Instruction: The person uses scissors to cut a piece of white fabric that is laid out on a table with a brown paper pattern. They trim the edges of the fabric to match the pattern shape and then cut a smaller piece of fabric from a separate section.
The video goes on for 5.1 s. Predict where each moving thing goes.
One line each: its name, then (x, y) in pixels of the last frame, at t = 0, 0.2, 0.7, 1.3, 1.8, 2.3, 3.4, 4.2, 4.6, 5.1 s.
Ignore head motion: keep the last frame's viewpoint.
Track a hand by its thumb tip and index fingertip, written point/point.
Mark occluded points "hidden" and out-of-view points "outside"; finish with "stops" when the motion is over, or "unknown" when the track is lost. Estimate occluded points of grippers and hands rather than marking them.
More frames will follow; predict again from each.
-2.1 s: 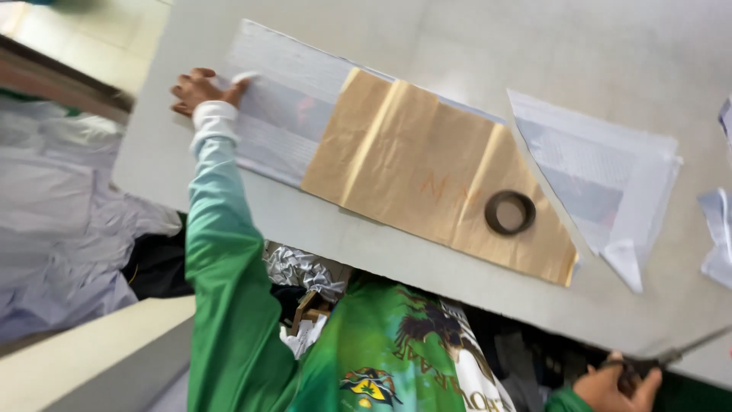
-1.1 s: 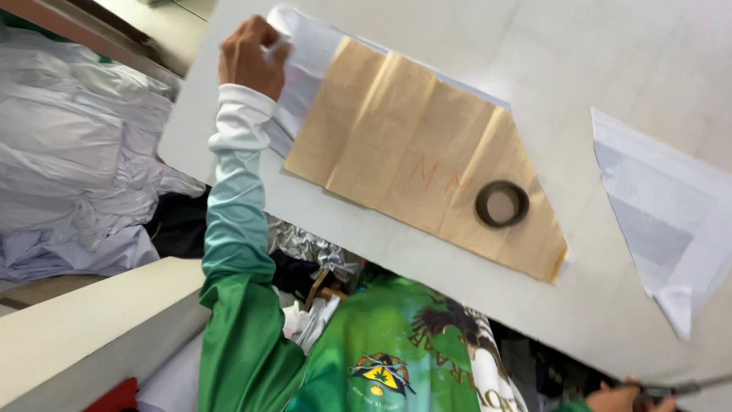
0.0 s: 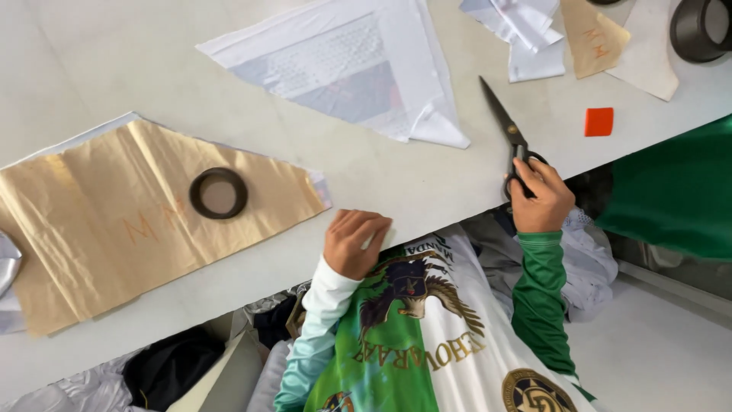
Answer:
black tailor scissors: (515, 137) (510, 122) stops
small brown paper pattern: (594, 40) (594, 40) (594, 40) (580, 45) (609, 35) hidden (347, 146) (329, 87) (332, 89) (324, 83)
left hand: (383, 219)/(387, 220) (421, 214)/(425, 212) (421, 213)/(425, 211) (421, 206)/(423, 207) (424, 197)/(427, 198) (504, 206)/(505, 198) (295, 123)/(296, 126) (282, 75)/(277, 84) (286, 83)/(281, 85) (286, 111)/(285, 102)
right hand: (518, 170)/(520, 155) (512, 160)/(511, 143) (538, 129)/(543, 110) (628, 39)/(639, 29) (656, 31)/(655, 29) unknown

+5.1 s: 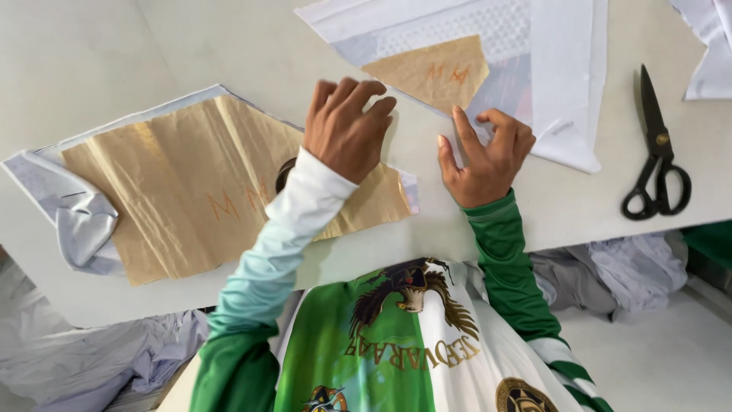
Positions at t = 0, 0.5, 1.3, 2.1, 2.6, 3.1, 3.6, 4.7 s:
small brown paper pattern: (435, 73) (434, 79) (435, 76) (437, 77) (440, 74) (433, 71) (442, 58) (447, 70)
left hand: (388, 109)/(389, 100) (437, 125)/(438, 106) (434, 123)/(434, 105) (435, 124)/(436, 98) (439, 124)/(439, 99) (438, 121)/(438, 102) (426, 89)/(439, 87) (449, 105)/(467, 58)
right hand: (445, 135)/(455, 112) (445, 134)/(459, 114) (447, 134)/(454, 116) (447, 135)/(454, 116) (459, 131)/(464, 116) (462, 95)/(460, 80) (453, 96)/(458, 81) (459, 102)/(470, 92)

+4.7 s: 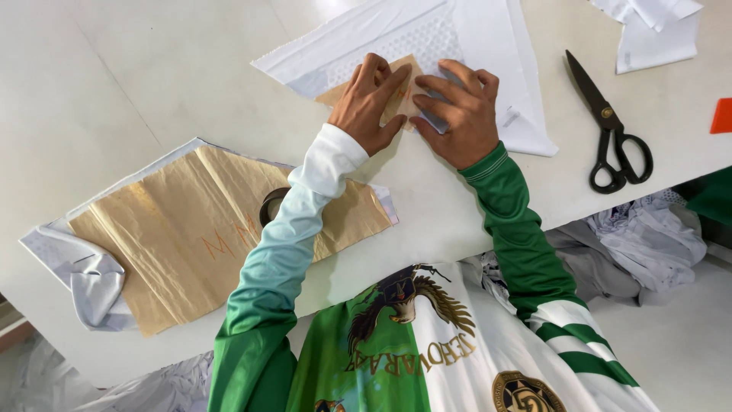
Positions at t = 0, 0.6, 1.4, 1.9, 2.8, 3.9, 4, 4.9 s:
black tailor scissors: (607, 118) (611, 125) (605, 142) (454, 231) (396, 188) (397, 179) (397, 178) (401, 169)
small brown paper pattern: (391, 87) (396, 89) (403, 83) (413, 101) (335, 96) stops
left hand: (402, 117)/(406, 73) (395, 117)/(400, 85) (399, 113)/(401, 95) (397, 112)/(399, 95) (382, 115)/(388, 127) (381, 115)/(389, 125) (381, 116)/(390, 125) (382, 114)/(385, 121)
right hand: (407, 113)/(416, 102) (611, 154)/(632, 138) (585, 191)/(618, 157) (435, 271)/(462, 244) (376, 223)/(397, 200) (373, 214)/(397, 192) (372, 213)/(398, 191) (377, 204)/(401, 183)

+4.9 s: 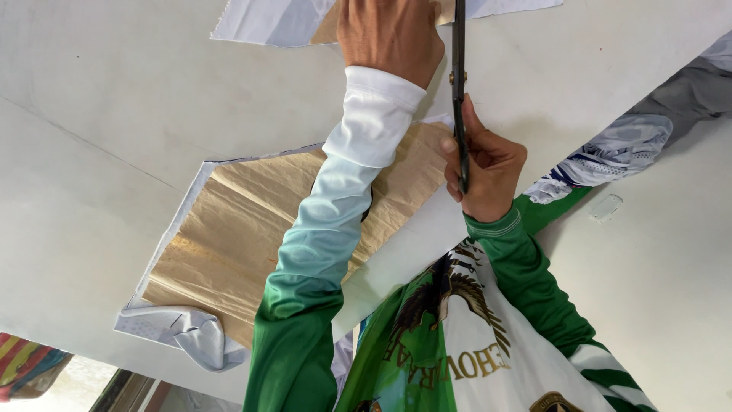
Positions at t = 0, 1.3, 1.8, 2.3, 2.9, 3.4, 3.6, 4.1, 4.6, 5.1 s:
black tailor scissors: (459, 82) (462, 58) (461, 47) (562, 75) (627, 24) (563, 5) (546, 4) (532, 4) outside outside
small brown paper pattern: (327, 26) (326, 31) (327, 26) outside outside outside outside stops
triangular white fabric piece: (278, 21) (278, 21) (278, 21) (278, 21) outside outside outside outside outside outside
left hand: (400, 21)/(411, 28) (405, 16)/(412, 27) (405, 12)/(411, 11) (411, 23)/outside (412, 25)/outside (399, 22)/outside stops
right hand: (445, 141)/(463, 100) (453, 116)/(467, 72) (455, 110)/(467, 65) (578, 140)/(582, 84) (642, 110)/(649, 35) (620, 64)/(587, 12) (599, 58)/(565, 8) (570, 63)/(550, 6) (569, 64)/(550, 5) (563, 55)/outside

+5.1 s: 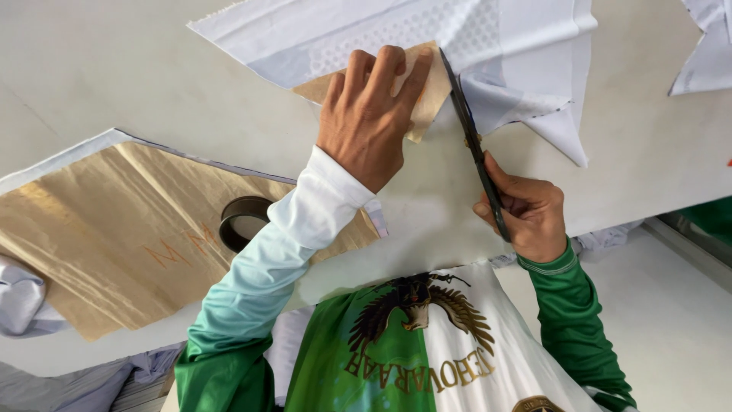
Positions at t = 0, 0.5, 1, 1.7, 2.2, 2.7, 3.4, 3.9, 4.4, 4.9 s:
black tailor scissors: (472, 140) (470, 134) (469, 127) (473, 134) (532, 128) (516, 230) (574, 94) (568, 19) (554, 7) (542, 11)
small brown paper pattern: (416, 88) (416, 85) (416, 85) (415, 82) (415, 68) (330, 62) (346, 69) (356, 77) stops
triangular white fabric piece: (452, 44) (451, 44) (453, 45) (457, 19) outside outside outside outside outside outside
left hand: (369, 108)/(419, 55) (366, 109)/(419, 53) (368, 107)/(419, 51) (375, 117)/(420, 60) (376, 100)/(410, 58) (389, 91)/(410, 49) (393, 88)/(410, 47) (401, 95)/(402, 73) (401, 105)/(407, 77) (404, 103)/(407, 82)
right hand: (476, 205)/(485, 157) (473, 202)/(485, 148) (472, 195)/(483, 144) (479, 206)/(487, 159) (525, 195)/(540, 154) (502, 276)/(528, 236) (621, 150)/(600, 94) (651, 47)/(595, 7) (642, 34)/outside (632, 40)/outside

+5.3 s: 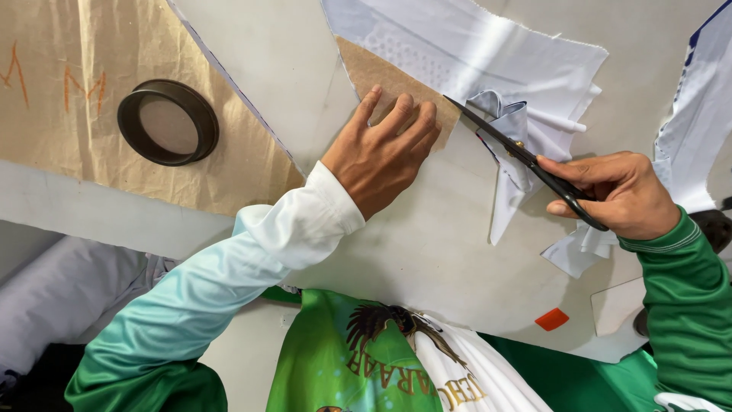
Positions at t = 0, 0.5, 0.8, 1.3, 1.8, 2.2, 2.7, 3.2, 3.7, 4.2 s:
black tailor scissors: (518, 151) (514, 149) (514, 145) (506, 141) (496, 135) (488, 126) (481, 119) (474, 114) (472, 109) (470, 104)
triangular white fabric piece: (486, 59) (481, 56) (481, 53) (481, 53) (480, 54) (478, 56) (474, 54) (473, 52) stops
right hand: (550, 211)/(544, 160) (545, 211)/(540, 155) (545, 209)/(539, 154) (535, 205)/(528, 152) (529, 200)/(524, 146) (522, 193)/(516, 136) (517, 184)/(510, 129) (509, 178)/(501, 121) (507, 175)/(498, 112) (506, 164)/(491, 104)

